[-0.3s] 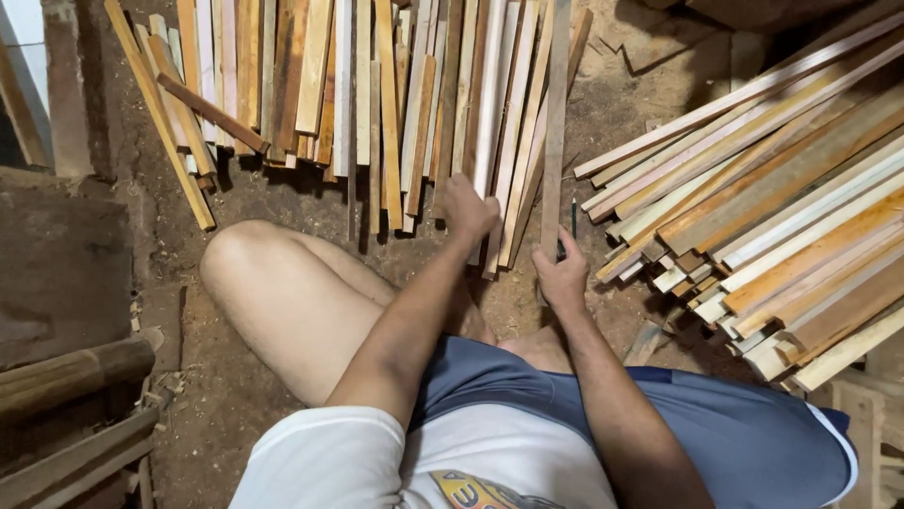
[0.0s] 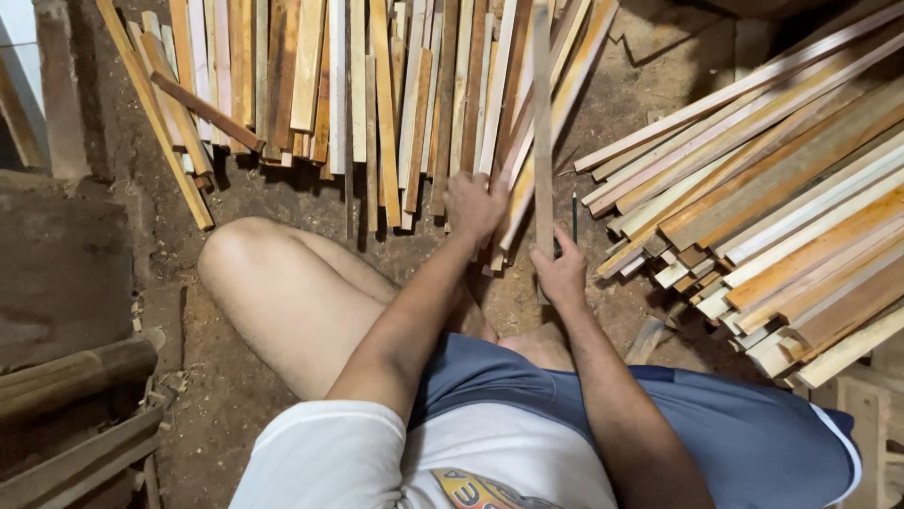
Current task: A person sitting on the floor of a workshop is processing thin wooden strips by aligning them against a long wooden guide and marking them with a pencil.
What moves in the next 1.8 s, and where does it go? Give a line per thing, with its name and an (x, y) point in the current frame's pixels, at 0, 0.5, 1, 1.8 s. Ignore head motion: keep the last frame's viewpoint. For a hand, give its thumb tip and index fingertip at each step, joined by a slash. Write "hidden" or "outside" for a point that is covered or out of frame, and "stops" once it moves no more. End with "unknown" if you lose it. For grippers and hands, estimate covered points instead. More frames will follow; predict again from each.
long gray-brown wooden guide: (544, 141) (562, 127) (676, 131) (600, 123)
dark green pencil: (575, 219) (569, 212) (595, 235) (647, 282)
pale cream wooden strip: hidden (466, 80) (585, 101) (593, 118)
orange-brown wooden strip: (555, 116) (595, 115) stops
left hand: (503, 182)/(487, 183) (497, 157)/(477, 162) (630, 226)/(617, 197) (633, 271)/(640, 229)
right hand: (527, 250)/(548, 227) (536, 246)/(559, 223) (624, 253)/(658, 226) (617, 297)/(641, 265)

